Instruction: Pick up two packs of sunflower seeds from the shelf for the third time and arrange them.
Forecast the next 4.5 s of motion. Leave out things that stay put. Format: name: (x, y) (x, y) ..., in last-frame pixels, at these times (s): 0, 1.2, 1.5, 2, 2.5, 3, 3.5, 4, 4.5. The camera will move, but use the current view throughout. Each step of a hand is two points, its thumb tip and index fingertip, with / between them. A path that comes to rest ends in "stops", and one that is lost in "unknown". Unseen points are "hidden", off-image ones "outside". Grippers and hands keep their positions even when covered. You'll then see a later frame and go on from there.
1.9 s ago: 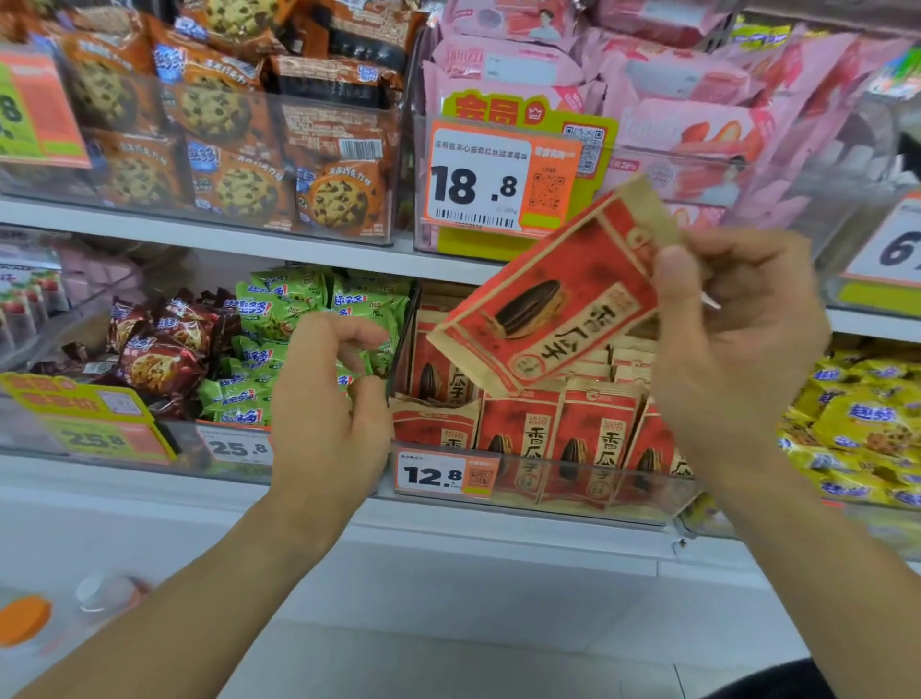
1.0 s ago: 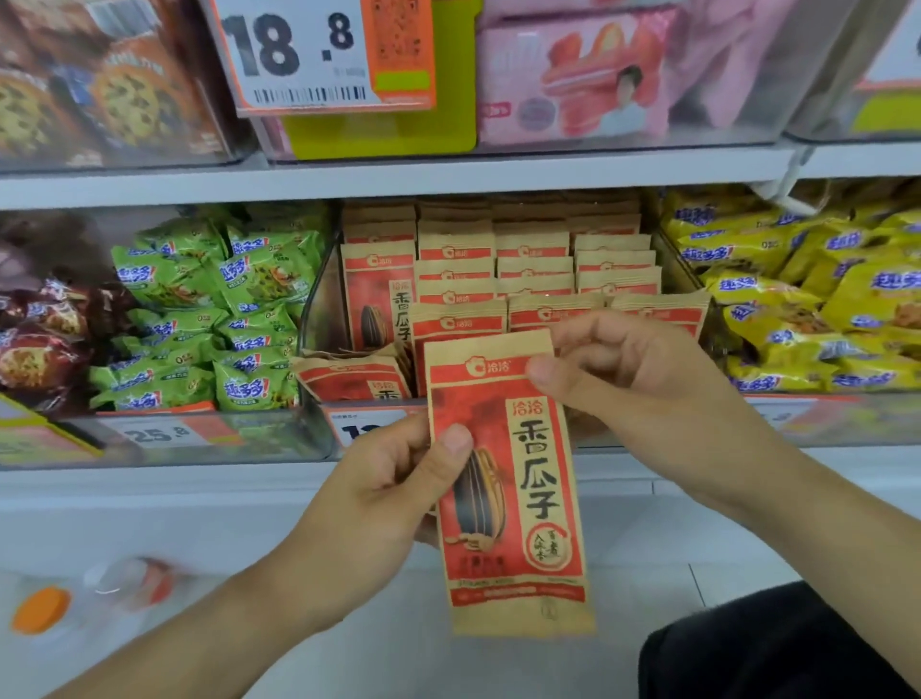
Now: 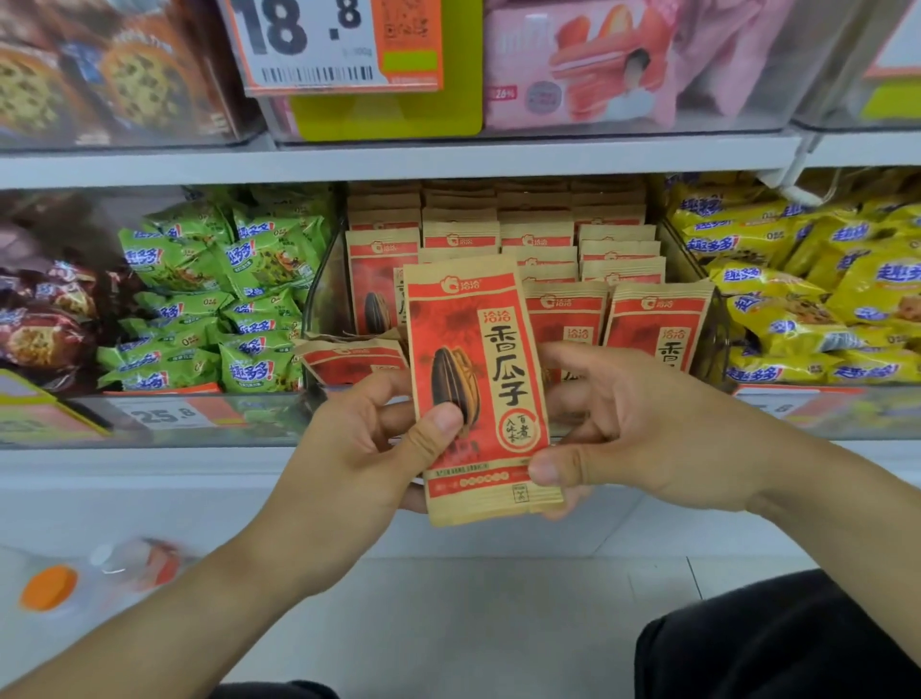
red and tan sunflower seed packs: (479, 389) (494, 514) (493, 505) (508, 453) (494, 397) (501, 384) (475, 422) (465, 404) (450, 421)
left hand: (454, 413)/(462, 386) (469, 449)/(481, 455) (469, 443)/(477, 442) (510, 506)/(478, 501) (477, 473)/(483, 493) (492, 448)/(479, 463) (471, 445)/(490, 430) (410, 406)/(448, 409) (388, 395)/(425, 365)
right hand: (532, 475)/(486, 375) (476, 440)/(506, 467) (494, 428)/(513, 459) (520, 380)/(531, 416) (487, 486)/(524, 471) (504, 469)/(522, 473) (476, 517)/(496, 521) (553, 328)/(579, 307) (515, 390)/(509, 371)

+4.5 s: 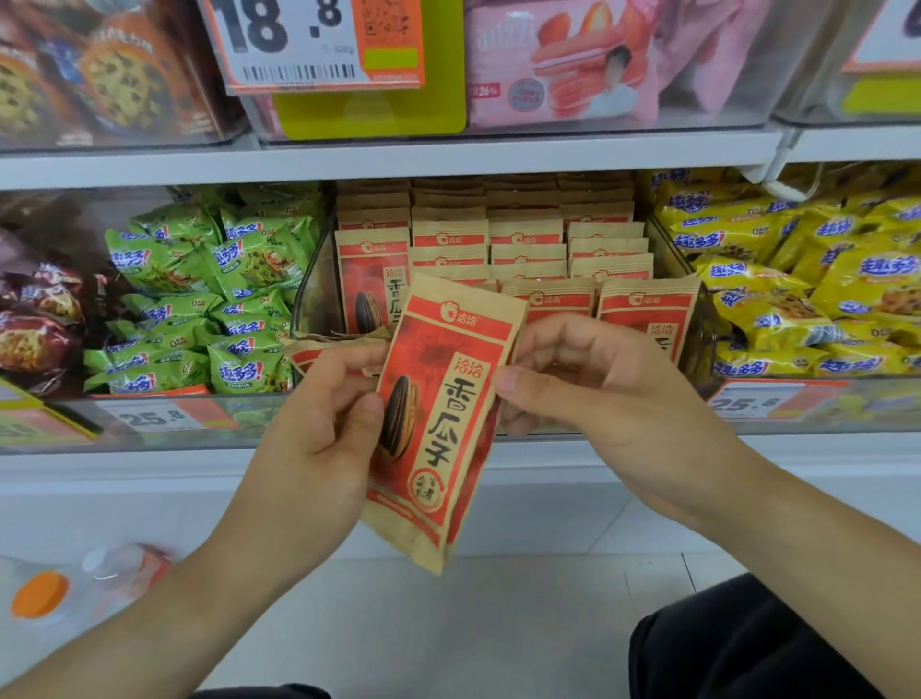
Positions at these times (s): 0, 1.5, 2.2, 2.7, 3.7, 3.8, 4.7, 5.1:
red and tan sunflower seed packs: (437, 418) (495, 419) (473, 372) (473, 413) (484, 423) (477, 450) (473, 528) (485, 440)
left hand: (377, 394)/(412, 363) (473, 482)/(462, 518) (459, 444)/(457, 467) (469, 453)/(478, 415) (449, 429)/(444, 370) (443, 411)/(434, 339) (447, 422)/(473, 366) (506, 512)/(447, 323)
right hand: (501, 386)/(496, 368) (515, 365)/(513, 364) (485, 473)/(499, 429) (470, 518)/(480, 475) (530, 375)/(519, 356) (516, 403)/(506, 375) (482, 436)/(464, 429) (526, 365)/(509, 361)

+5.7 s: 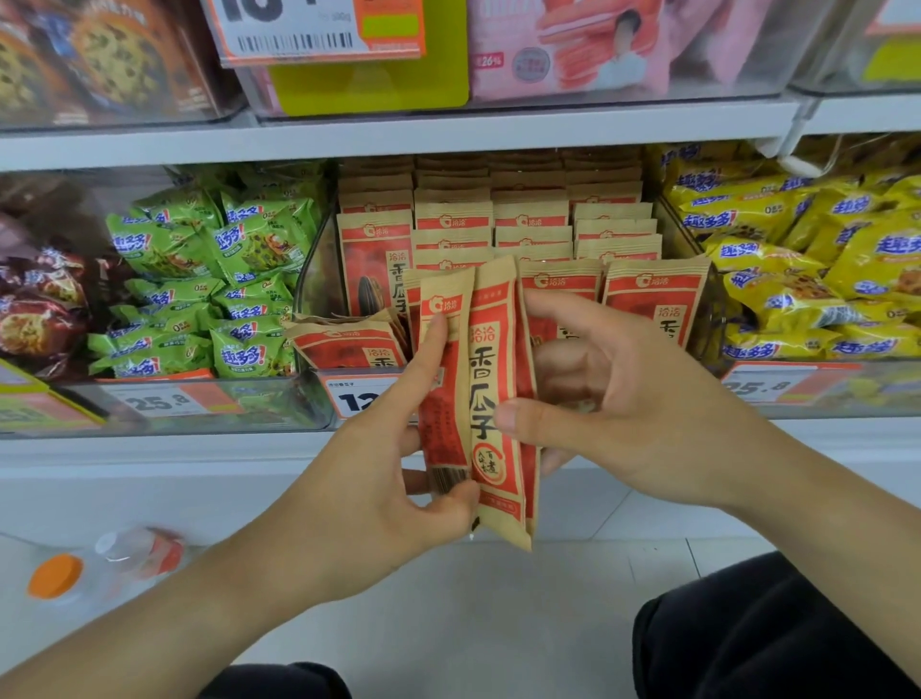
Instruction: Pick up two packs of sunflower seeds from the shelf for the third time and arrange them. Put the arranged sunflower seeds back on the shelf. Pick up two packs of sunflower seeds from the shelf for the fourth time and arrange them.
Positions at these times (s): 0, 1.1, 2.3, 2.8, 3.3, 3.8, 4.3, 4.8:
red and tan sunflower seed packs: (482, 399) (484, 356) (346, 286) (351, 298) hidden hidden hidden hidden
red and tan sunflower seed packs: (374, 267) (374, 267) (374, 267) (374, 267) (372, 272) (338, 233) (462, 399) (470, 465)
left hand: (476, 489)/(445, 311) (462, 431)/(476, 357) (331, 347)/(329, 324) (326, 330)/(321, 259) (335, 340)/(346, 313) (309, 322)/(331, 308) (331, 285)/(401, 333) (422, 389)/(458, 408)
right hand: (501, 418)/(478, 308) (527, 362)/(552, 293) (356, 249)/(354, 239) (369, 260)/(364, 275) (375, 262)/(379, 200) (368, 173)/(367, 156) (488, 264)/(504, 258) (499, 376)/(487, 375)

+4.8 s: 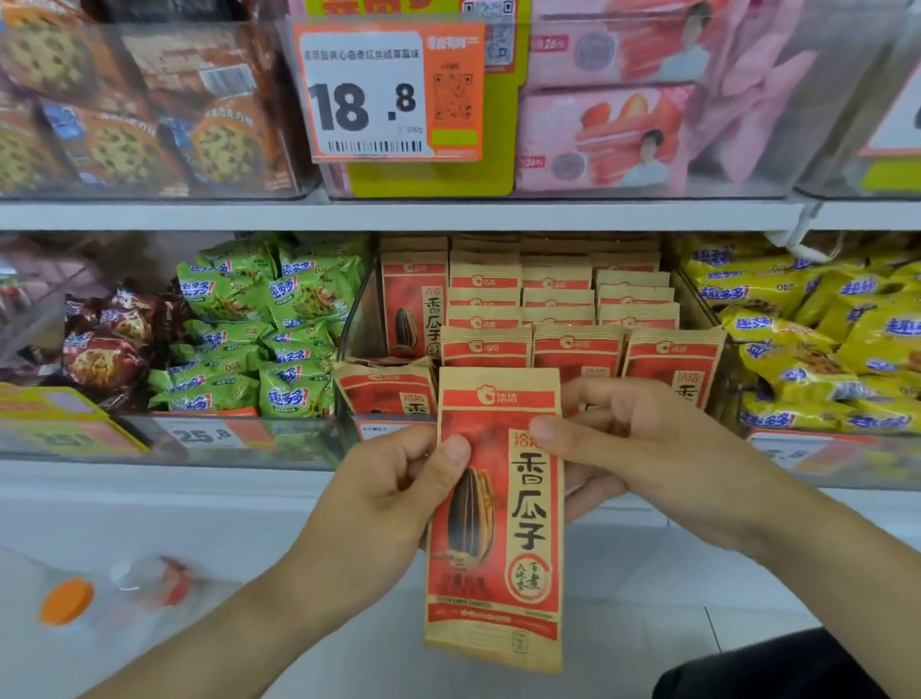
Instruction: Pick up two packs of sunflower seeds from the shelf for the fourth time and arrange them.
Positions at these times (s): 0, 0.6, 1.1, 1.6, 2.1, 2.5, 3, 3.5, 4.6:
red and tan sunflower seed packs: (497, 516) (517, 457) (494, 462) (466, 518) (547, 539) (553, 582) (563, 549) (544, 543) (558, 628)
left hand: (460, 442)/(489, 461) (502, 465)/(512, 447) (398, 430)/(450, 447) (378, 453)/(375, 481) (515, 478)/(513, 501) (533, 497)/(544, 537) (558, 612)/(544, 642) (541, 616)/(533, 654) (524, 643)/(542, 643)
right hand: (533, 435)/(518, 431) (557, 512)/(518, 425) (566, 563)/(494, 421) (527, 596)/(466, 516) (546, 458)/(572, 505) (556, 490)/(584, 532) (574, 483)/(591, 520) (533, 612)/(584, 633) (524, 658)/(573, 671)

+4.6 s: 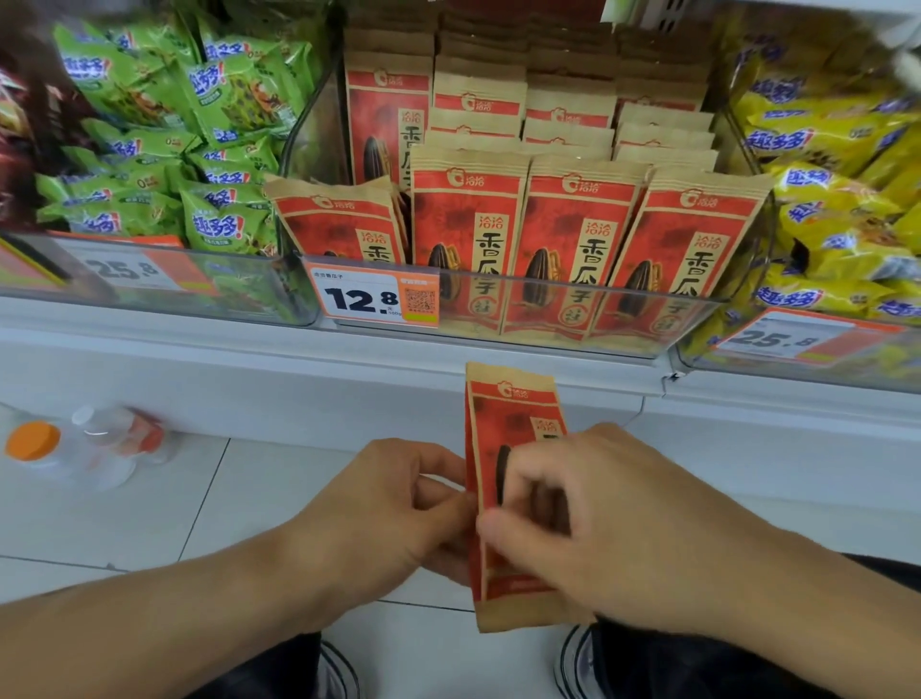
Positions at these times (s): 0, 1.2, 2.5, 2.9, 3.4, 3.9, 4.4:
red and tan sunflower seed packs: (515, 493) (504, 468) (512, 431) (512, 419) (486, 433) (484, 452) (492, 486)
left hand: (478, 504)/(496, 506) (455, 443)/(462, 427) (485, 492)/(464, 515) (487, 481)/(478, 510) (508, 464)/(485, 452) (457, 451)/(480, 445) (469, 427)/(472, 395)
right hand: (473, 518)/(524, 533) (548, 390)/(539, 398) (528, 381)/(536, 383) (489, 504)/(501, 530) (494, 520)/(502, 528) (499, 456)/(546, 490) (535, 392)/(535, 399)

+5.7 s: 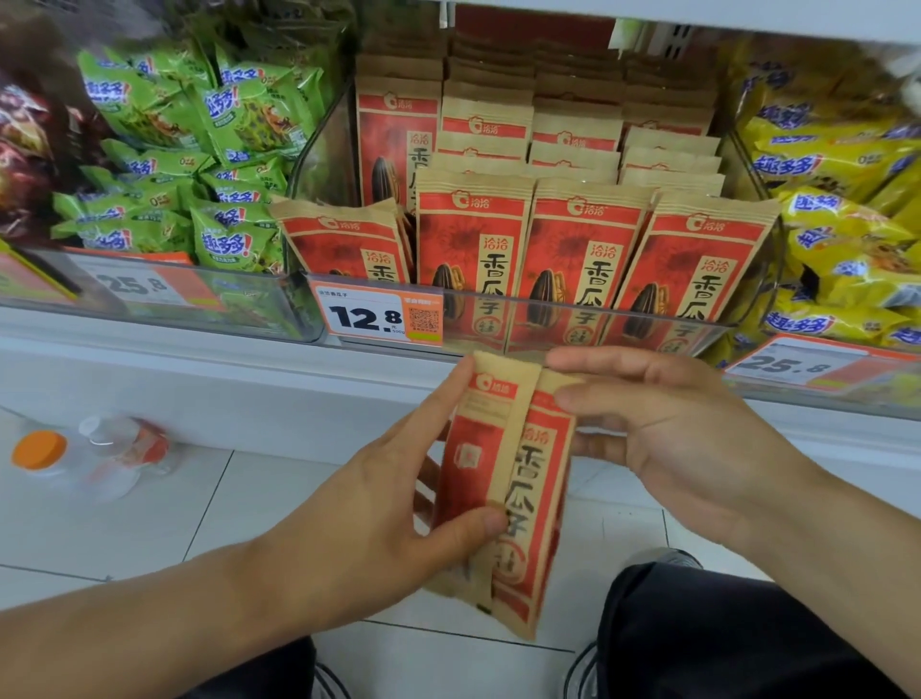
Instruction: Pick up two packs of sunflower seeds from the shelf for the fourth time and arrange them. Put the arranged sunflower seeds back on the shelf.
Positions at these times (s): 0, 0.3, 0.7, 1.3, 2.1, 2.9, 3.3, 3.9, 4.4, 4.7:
red and tan sunflower seed packs: (502, 490) (503, 486) (495, 464) (500, 446) (503, 439) (471, 298) (415, 88) (341, 160) (350, 192) (363, 202)
left hand: (515, 521)/(469, 332) (527, 562)/(457, 341) (500, 526)/(448, 337) (518, 546)/(488, 366) (515, 493)/(497, 359) (409, 338)/(402, 231) (290, 226)/(314, 209) (305, 237)/(316, 222) (306, 240)/(307, 160) (318, 259)/(334, 190)
right hand: (550, 400)/(540, 368) (535, 416)/(511, 365) (503, 479)/(497, 347) (502, 461)/(497, 359) (505, 459)/(505, 361) (539, 340)/(535, 295) (521, 122)/(506, 29) (350, 123)/(349, 105) (377, 164)/(368, 169) (365, 170)/(366, 181)

